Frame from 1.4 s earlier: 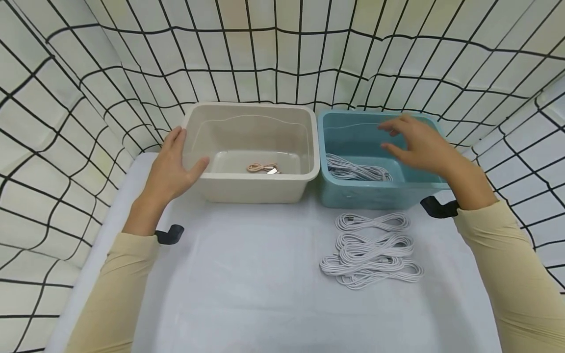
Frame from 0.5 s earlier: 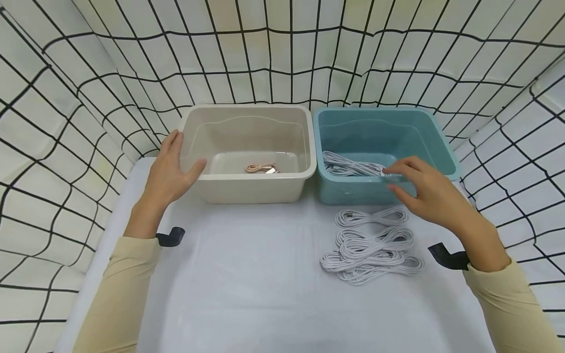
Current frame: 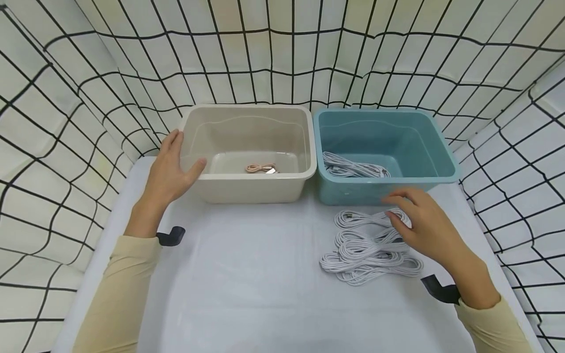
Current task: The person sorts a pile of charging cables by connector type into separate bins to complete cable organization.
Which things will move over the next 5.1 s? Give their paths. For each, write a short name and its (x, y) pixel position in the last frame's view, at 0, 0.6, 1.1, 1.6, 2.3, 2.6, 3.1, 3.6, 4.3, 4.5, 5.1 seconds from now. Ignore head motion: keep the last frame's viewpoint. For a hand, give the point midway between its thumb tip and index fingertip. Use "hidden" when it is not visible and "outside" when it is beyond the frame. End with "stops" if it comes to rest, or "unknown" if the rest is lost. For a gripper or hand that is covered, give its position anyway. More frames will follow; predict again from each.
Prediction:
coiled white charging cable: (375, 247) (375, 247) (375, 247) (375, 249) (375, 249) (376, 248) (378, 245) (381, 234) (386, 210) (387, 199) (400, 154)
right hand: (373, 210) (362, 238) (362, 246) (359, 249) (359, 251) (359, 250) (365, 245) (370, 235) (372, 210) (375, 200) (387, 155)

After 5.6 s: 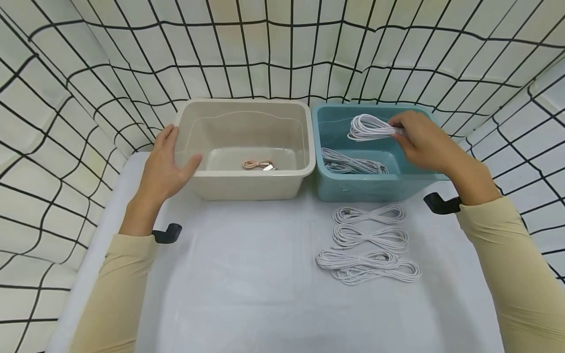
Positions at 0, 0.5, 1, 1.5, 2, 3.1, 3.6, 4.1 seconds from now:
coiled white charging cable: (393, 130) (359, 160) stops
right hand: (379, 131) (377, 114) (380, 133) (382, 156) (378, 181) (344, 251) (342, 259) (342, 259)

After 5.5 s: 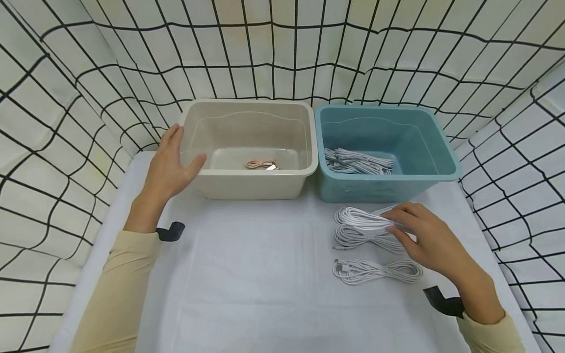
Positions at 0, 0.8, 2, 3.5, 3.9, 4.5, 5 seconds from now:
coiled white charging cable: (384, 222) (404, 161) (362, 152) stops
right hand: (374, 225) (392, 167) (386, 117) (368, 226) (354, 239) stops

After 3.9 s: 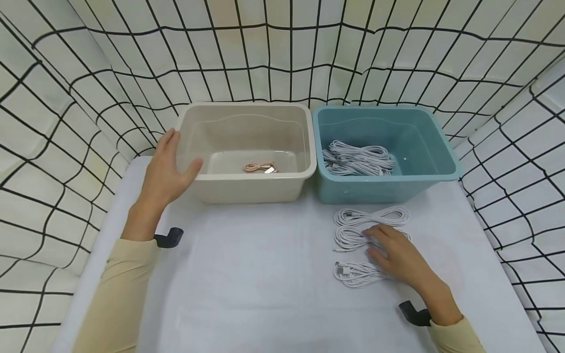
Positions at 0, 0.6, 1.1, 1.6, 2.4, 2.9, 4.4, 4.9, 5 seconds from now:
coiled white charging cable: (371, 239) (371, 239) (372, 239) (373, 239) (377, 229) (386, 217) (395, 136) (360, 157) (360, 157)
right hand: (354, 241) (353, 239) (355, 237) (356, 238) (364, 231) (373, 217) (380, 137) (378, 148) (378, 154)

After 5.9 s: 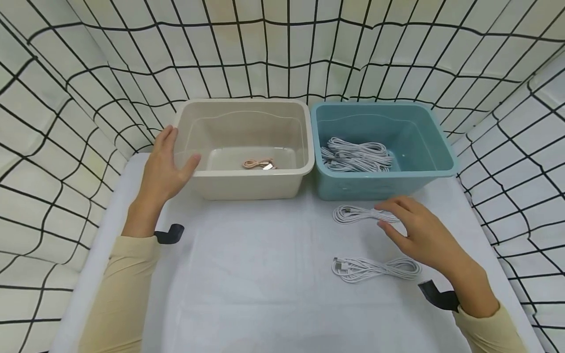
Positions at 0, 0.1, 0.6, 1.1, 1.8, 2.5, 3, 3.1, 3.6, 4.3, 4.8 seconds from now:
coiled white charging cable: (376, 269) (376, 269) (376, 269) (376, 269) (376, 269) (374, 270) (376, 271) (376, 271) (378, 265) (385, 236) (390, 210)
right hand: (367, 218) (365, 223) (358, 242) (353, 256) (351, 269) (351, 269) (353, 269) (353, 270) (358, 263) (364, 236) (369, 213)

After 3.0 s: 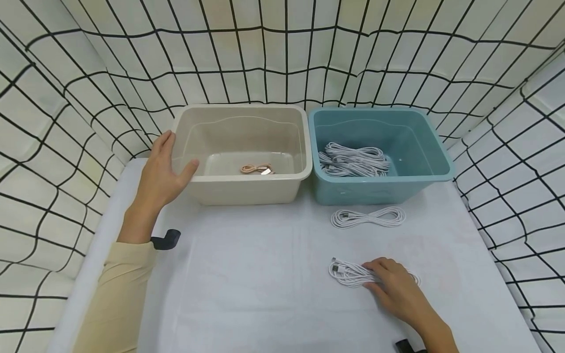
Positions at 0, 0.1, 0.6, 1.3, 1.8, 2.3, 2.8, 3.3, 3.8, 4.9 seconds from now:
coiled white charging cable: (374, 276) (374, 275) (377, 270) (383, 240) (388, 214) (398, 180) (391, 159) (386, 146) (360, 164) (360, 164)
right hand: (352, 274) (352, 274) (357, 267) (362, 240) (367, 217) (376, 184) (373, 163) (367, 142) (370, 153) (353, 214)

